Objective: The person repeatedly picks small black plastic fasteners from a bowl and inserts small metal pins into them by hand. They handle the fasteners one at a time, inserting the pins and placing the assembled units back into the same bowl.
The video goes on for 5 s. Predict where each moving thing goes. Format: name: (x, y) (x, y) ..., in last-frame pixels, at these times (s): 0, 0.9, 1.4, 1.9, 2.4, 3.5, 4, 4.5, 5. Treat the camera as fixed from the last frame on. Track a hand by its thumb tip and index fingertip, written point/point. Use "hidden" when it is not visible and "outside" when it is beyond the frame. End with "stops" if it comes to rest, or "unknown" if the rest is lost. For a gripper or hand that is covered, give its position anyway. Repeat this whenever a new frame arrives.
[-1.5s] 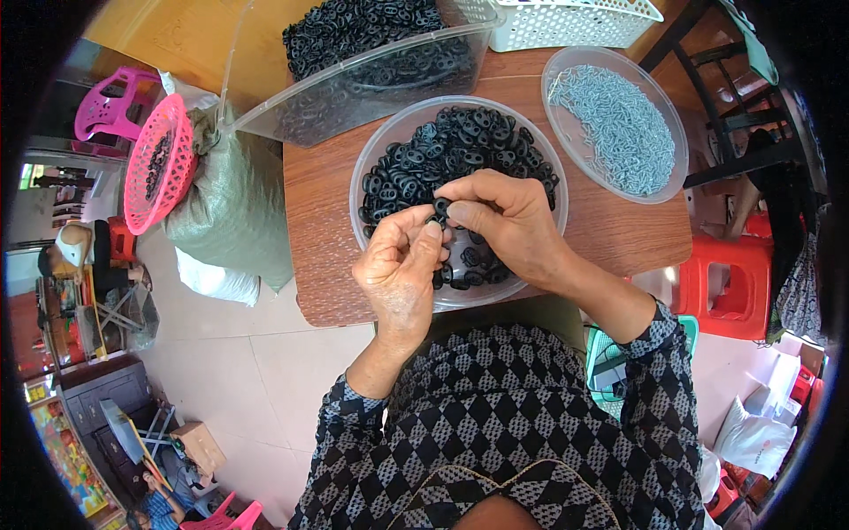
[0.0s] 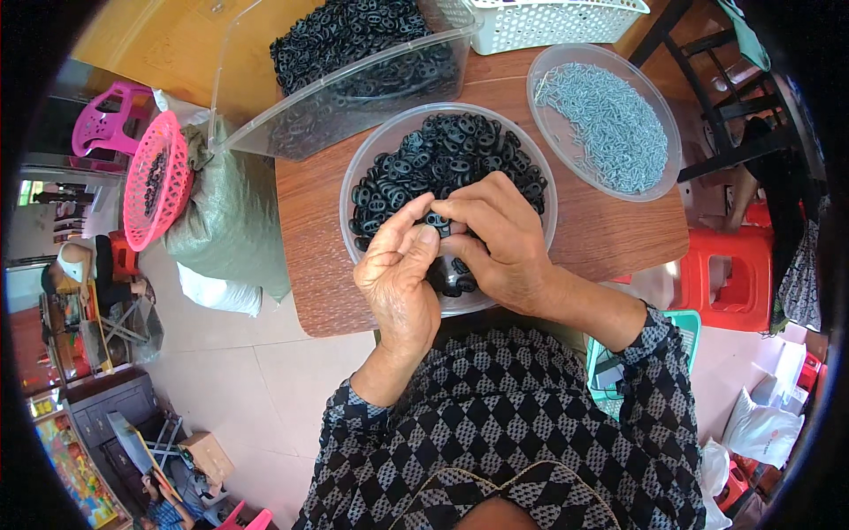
black plastic fastener shell: (436, 221) (440, 227) (440, 239) (439, 240) (437, 237) (440, 235) (441, 232) (437, 243) (436, 247)
left hand: (429, 229)/(424, 199) (438, 238)/(426, 211) (431, 251)/(425, 228) (434, 253)/(427, 226) (429, 245)/(425, 220) (436, 246)/(430, 216) (443, 250)/(430, 216) (435, 260)/(430, 226) (432, 264)/(432, 225)
right hand: (452, 238)/(444, 208) (450, 246)/(446, 215) (455, 243)/(443, 225) (453, 242)/(444, 228) (452, 241)/(443, 228) (446, 254)/(449, 230) (454, 237)/(447, 224) (453, 245)/(445, 235) (454, 251)/(446, 241)

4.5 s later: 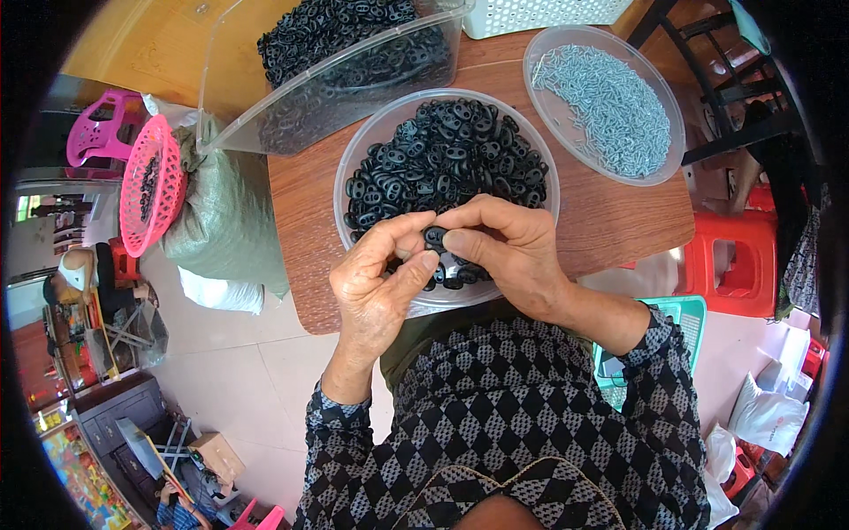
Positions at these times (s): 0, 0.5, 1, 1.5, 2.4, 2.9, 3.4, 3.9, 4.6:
left hand: (434, 255)/(427, 219) (431, 259)/(429, 219) (423, 254)/(422, 217) (428, 250)/(420, 219) (424, 263)/(410, 223) (423, 259)/(406, 223) (422, 258)/(413, 224) (419, 257)/(415, 223) (428, 247)/(418, 217)
right hand: (452, 239)/(443, 228) (453, 245)/(445, 234) (448, 245)/(441, 233) (440, 261)/(437, 228) (446, 249)/(437, 233) (445, 244)/(438, 234) (447, 245)/(439, 238) (442, 267)/(437, 237) (442, 259)/(440, 229)

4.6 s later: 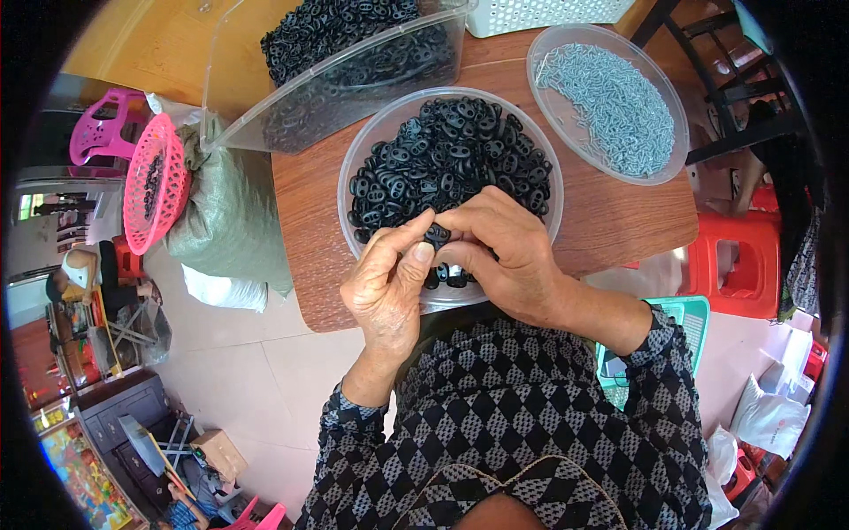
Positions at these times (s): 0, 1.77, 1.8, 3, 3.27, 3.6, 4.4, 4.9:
left hand: (433, 244)/(423, 215) (409, 208)/(405, 185) (405, 205)/(399, 181) (450, 240)/(468, 230) (464, 251)/(475, 234) (453, 231)/(461, 220) (452, 234)/(455, 220) (451, 249)/(460, 237)
right hand: (447, 256)/(445, 226) (472, 177)/(471, 160) (485, 152)/(483, 139) (556, 76)/(553, 72) (555, 90)/(552, 86) (552, 109)/(548, 101) (505, 196)/(500, 189) (535, 182)/(529, 173)

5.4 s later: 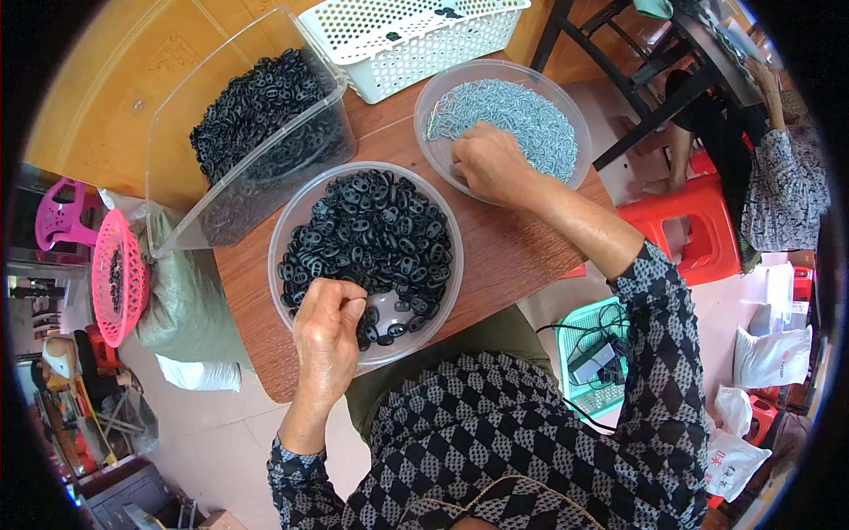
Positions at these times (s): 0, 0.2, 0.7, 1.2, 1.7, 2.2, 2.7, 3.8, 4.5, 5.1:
small metal spring pin: hidden hidden (392, 258) (372, 286) (371, 291) (368, 293) (365, 296) (364, 292) (362, 292) (351, 282)
left hand: (357, 302)/(355, 303) (353, 293)/(353, 295) (368, 282)/(365, 262) (365, 297)/(364, 283) (359, 298)/(360, 303) (349, 303)/(349, 293) (338, 293)/(347, 296) (355, 298)/(350, 278) (350, 290)/(357, 289) (346, 284)/(349, 281)
right hand: (462, 165)/(464, 161) (461, 160)/(466, 159) (402, 254)/(410, 260) (383, 291)/(391, 294) (390, 287)/(391, 286) (401, 280)/(402, 279) (381, 292)/(385, 292) (376, 296)/(382, 293) (374, 290)/(380, 291) (359, 285)/(376, 282)

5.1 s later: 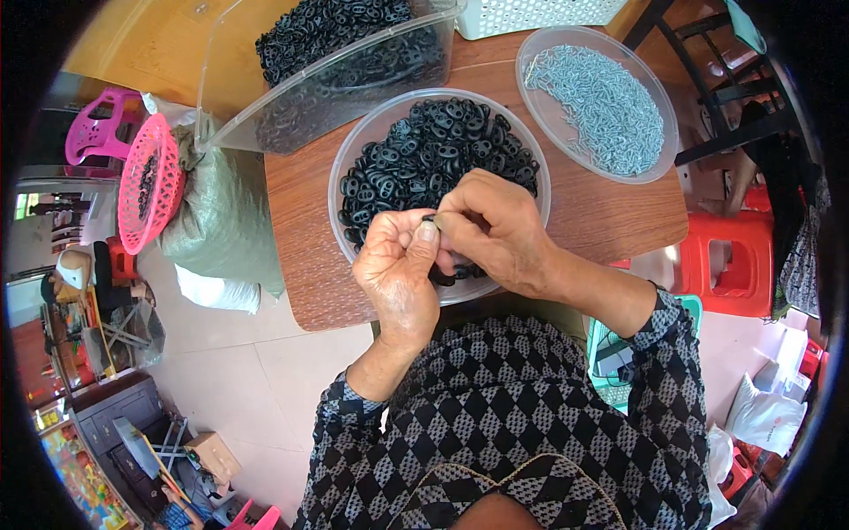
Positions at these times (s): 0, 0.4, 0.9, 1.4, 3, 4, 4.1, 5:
black plastic fastener insert: (430, 219) (422, 208) (386, 228) (389, 231) (407, 215) (420, 218) (419, 218) hidden
small metal spring pin: (435, 220) (416, 222) (395, 224) (399, 228) hidden hidden hidden hidden
left hand: (429, 221)/(431, 219) (429, 211)/(433, 196) (391, 231)/(388, 214) (393, 232)/(394, 217) (416, 217)/(411, 204) (421, 223)/(414, 200) (421, 223)/(414, 200) (428, 224)/(424, 191)
right hand: (443, 225)/(461, 226) (446, 209)/(450, 209) (471, 267)/(468, 264) (467, 288)/(466, 281) (439, 225)/(429, 207) (442, 206)/(434, 193) (444, 201)/(437, 195) (445, 219)/(438, 215)

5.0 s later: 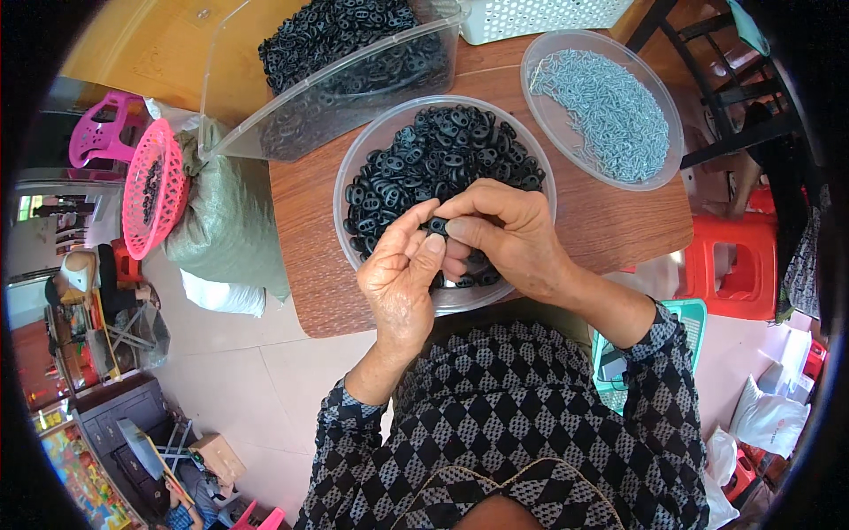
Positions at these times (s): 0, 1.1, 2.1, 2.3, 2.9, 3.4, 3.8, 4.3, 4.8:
left hand: (438, 237)/(433, 204) (418, 228)/(423, 202) (424, 228)/(423, 205) (432, 226)/(430, 202) (441, 240)/(433, 200) (440, 241)/(426, 208) (435, 244)/(427, 213) (426, 249)/(431, 218) (423, 241)/(426, 208)
right hand: (454, 233)/(448, 229) (453, 239)/(445, 205) (449, 238)/(446, 207) (455, 234)/(451, 202) (456, 244)/(458, 210) (449, 249)/(450, 214) (446, 251)/(448, 221) (454, 239)/(452, 232) (445, 255)/(448, 231)

